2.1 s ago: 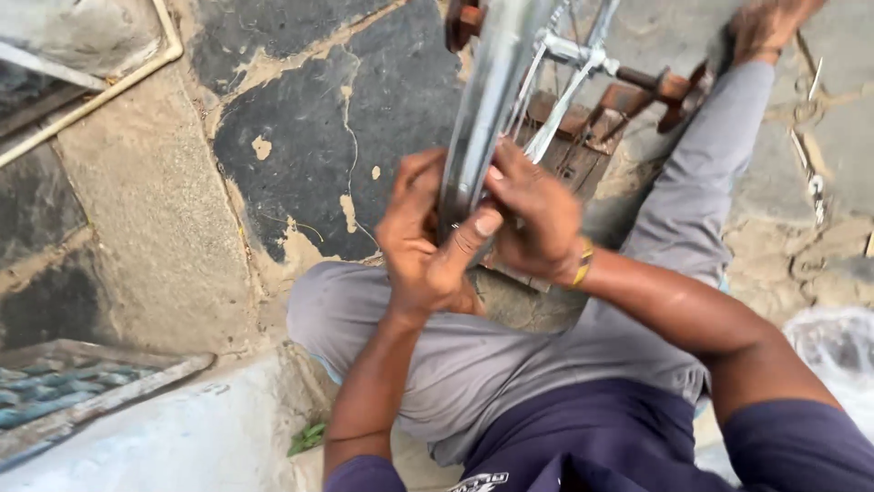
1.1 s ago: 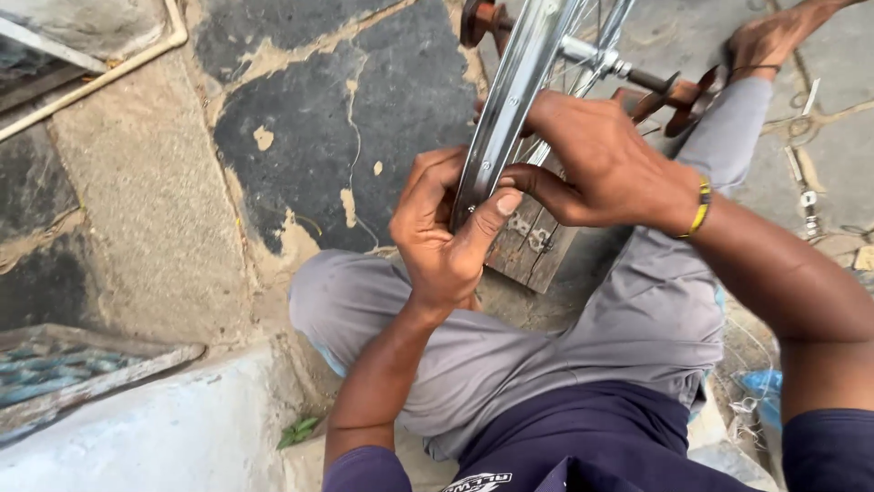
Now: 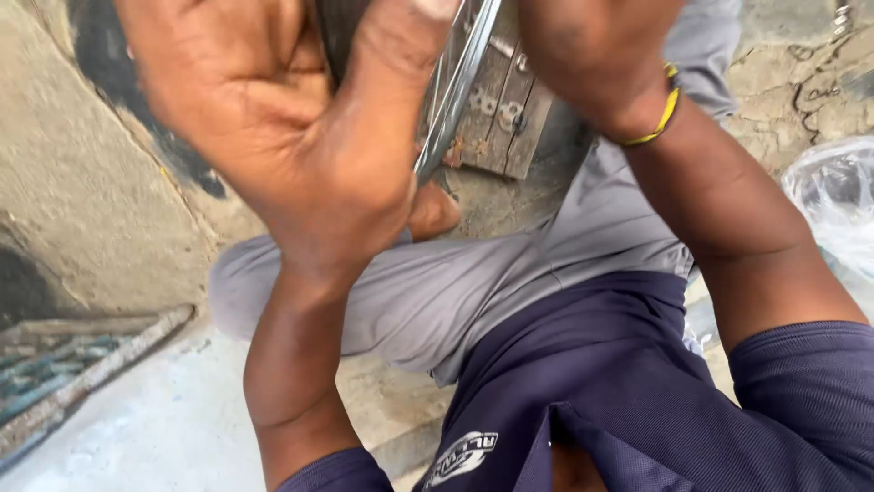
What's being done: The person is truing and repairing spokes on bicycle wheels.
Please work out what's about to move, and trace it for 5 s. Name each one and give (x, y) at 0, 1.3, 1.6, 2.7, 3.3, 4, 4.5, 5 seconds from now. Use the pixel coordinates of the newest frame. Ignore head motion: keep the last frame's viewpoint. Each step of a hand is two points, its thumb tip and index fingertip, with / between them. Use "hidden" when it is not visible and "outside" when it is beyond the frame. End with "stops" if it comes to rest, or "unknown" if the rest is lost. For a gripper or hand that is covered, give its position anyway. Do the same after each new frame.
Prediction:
silver spoked bicycle wheel: (444, 61) (401, 72) (398, 74) (384, 69) (381, 77) outside outside outside
left hand: (353, 134)/(363, 101) (464, 168)/(438, 132) (456, 163)/(433, 138) (462, 171)/(400, 140) (475, 177)/(424, 133) (353, 168)/(252, 101) (320, 177)/(254, 121) (349, 184)/(280, 133)
right hand: (514, 6)/(520, 18) (486, 92)/(521, 116) (485, 91)/(520, 113) (488, 90)/(522, 115) (490, 91)/(526, 119) (335, 118)/(284, 57) (306, 146)/(306, 94) (364, 106)/(358, 52)

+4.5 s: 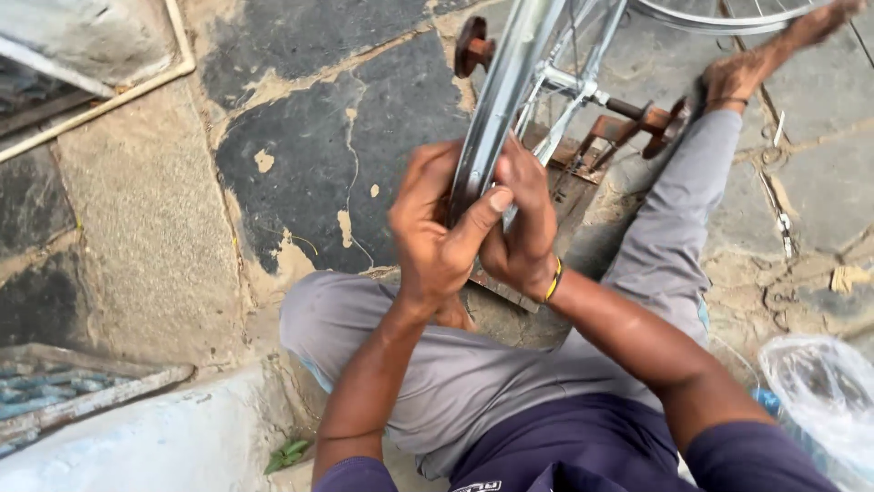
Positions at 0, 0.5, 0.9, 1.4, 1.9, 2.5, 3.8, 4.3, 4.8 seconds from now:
silver spoked bicycle wheel: (530, 79) (528, 86) (524, 91) (514, 86) (515, 102) (519, 103) (528, 109) (509, 113) (484, 195)
round metal spoke wrench: hidden hidden hidden (495, 204) (513, 178) hidden hidden (508, 202) (545, 241)
left hand: (505, 194)/(483, 157) (503, 212)/(476, 174) (495, 216)/(472, 197) (486, 208)/(461, 170) (489, 218)/(451, 170) (491, 224)/(462, 201) (497, 226)/(473, 194) (493, 212)/(476, 173) (403, 272)/(419, 272)
right hand: (479, 189)/(508, 154) (506, 183)/(522, 151) (491, 207)/(454, 159) (469, 215)/(492, 182) (504, 181)/(521, 151) (501, 205)/(477, 165) (497, 207)/(472, 158) (487, 200)/(503, 170) (548, 244)/(558, 231)

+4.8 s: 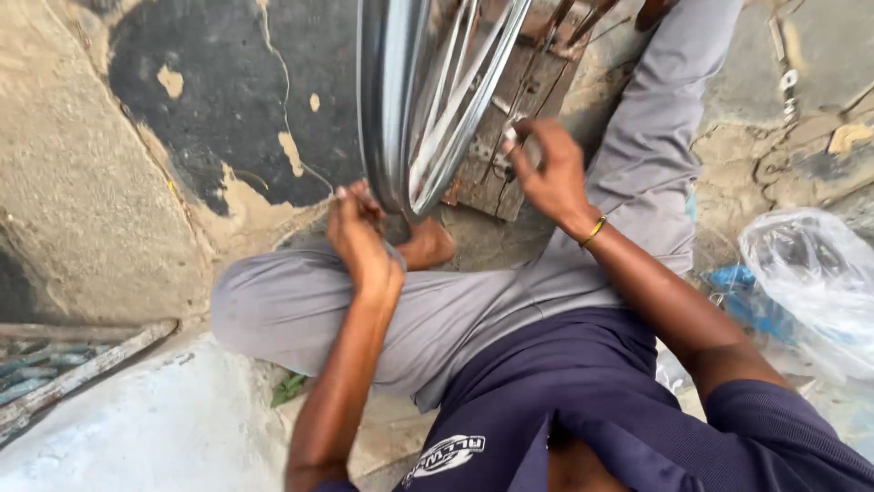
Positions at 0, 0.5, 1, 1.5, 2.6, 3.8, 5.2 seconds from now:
silver spoked bicycle wheel: (430, 82) (406, 112) (403, 122) (398, 121) (398, 107) (424, 19) (395, 96)
round metal spoke wrench: (511, 134) (473, 148) (475, 146) (473, 147) (473, 148) hidden (406, 205)
left hand: (345, 196)/(366, 193) (392, 210)/(389, 197) (438, 209)/(417, 189) (435, 201)/(418, 180) (434, 198)/(426, 189) (409, 210)/(360, 156) (393, 239)/(330, 185)
right hand: (514, 138)/(525, 120) (474, 165)/(473, 149) (475, 164)/(474, 147) (474, 165)/(473, 149) (473, 166)/(473, 149) (393, 150)/(389, 135) (363, 183)/(373, 164)

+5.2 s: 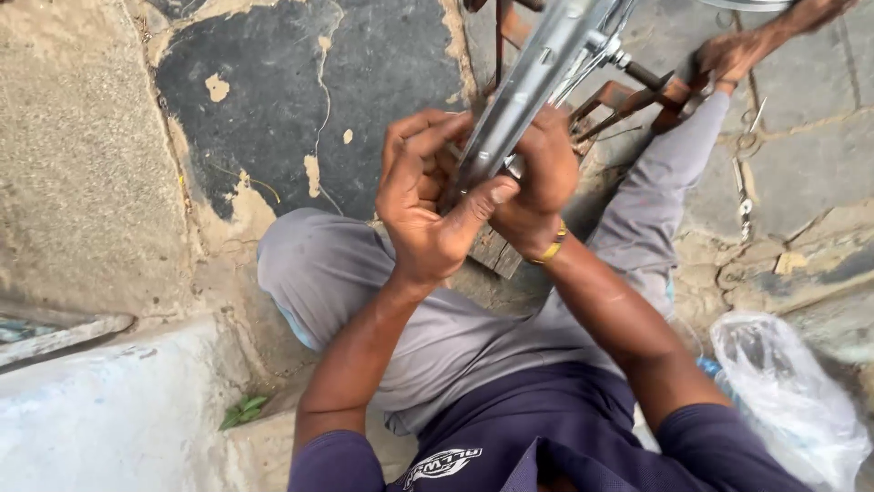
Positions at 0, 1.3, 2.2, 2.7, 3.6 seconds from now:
round metal spoke wrench: (513, 167) hidden (520, 131) hidden hidden
left hand: (508, 184)/(466, 128) (511, 184)/(476, 129) (495, 186)/(463, 139) (497, 160)/(466, 105) (495, 162)/(458, 84)
right hand: (477, 144)/(501, 123) (522, 168)/(507, 87) (500, 145)/(511, 121) (515, 143)/(503, 44) (496, 140)/(511, 96)

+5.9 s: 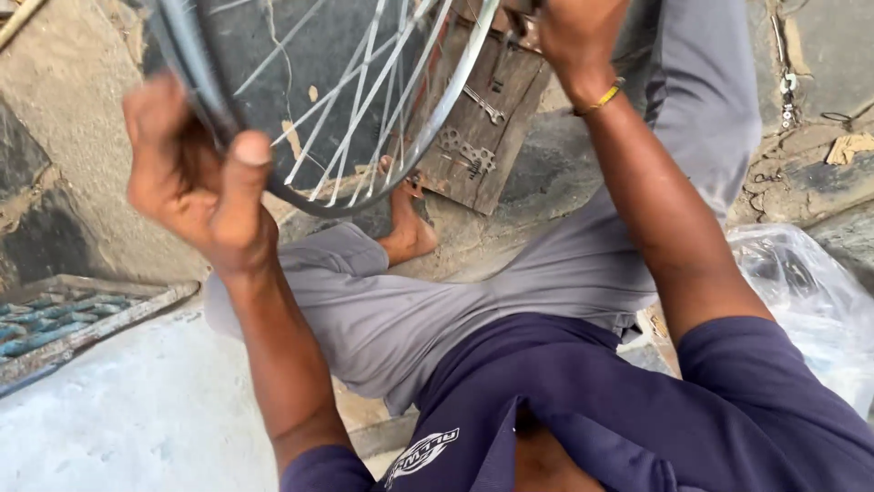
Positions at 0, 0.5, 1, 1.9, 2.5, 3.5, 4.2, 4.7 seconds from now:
silver spoked bicycle wheel: (341, 75) (385, 86) (399, 106) (410, 128) (402, 141) (500, 115) (413, 125) (414, 126)
round metal spoke wrench: hidden hidden hidden (467, 167) (441, 202) (459, 239) (436, 218) (476, 190)
left hand: (236, 138)/(198, 96) (354, 145)/(333, 104) (344, 135)/(354, 133) (344, 149)/(351, 148) (479, 124)/(480, 123) (469, 116)/(448, 115) (483, 151)/(472, 159) (412, 110)/(418, 110)

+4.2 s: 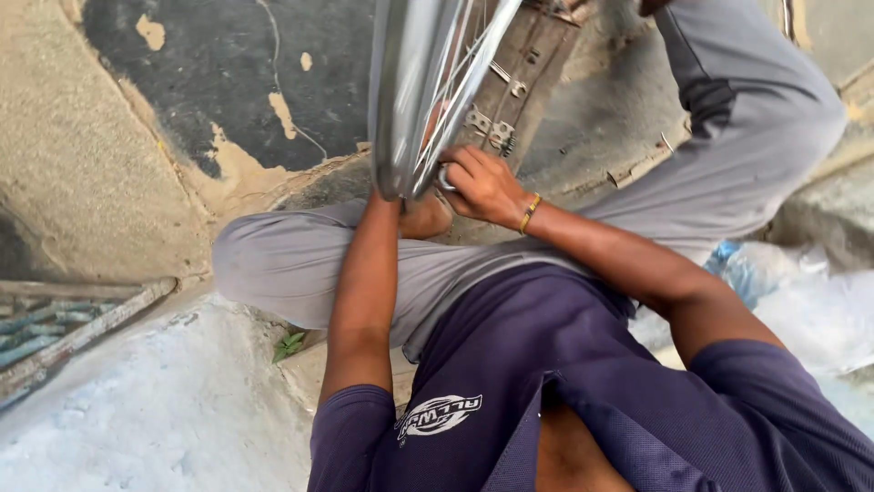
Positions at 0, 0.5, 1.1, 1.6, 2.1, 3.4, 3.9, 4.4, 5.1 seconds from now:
silver spoked bicycle wheel: (430, 75) (440, 73) (501, 33) (481, 25) (479, 32) (474, 15) outside outside outside
round metal spoke wrench: (447, 178) (498, 151) (481, 160) hidden hidden hidden (500, 84) outside hidden
left hand: (500, 115)/(485, 123) (444, 53)/(445, 56) (423, 160)/(408, 141) (452, 107)/(450, 86) (468, 97)/(464, 52) (461, 88)/(470, 57) (449, 117)/(434, 80) (504, 109)/(432, 19) (491, 124)/(458, 62)
right hand: (444, 185)/(453, 172) (481, 174)/(499, 154) (467, 188)/(457, 134) (483, 56)/(467, 26) (519, 57)/outside (502, 44)/outside (484, 95)/(487, 63) outside (493, 98)/outside

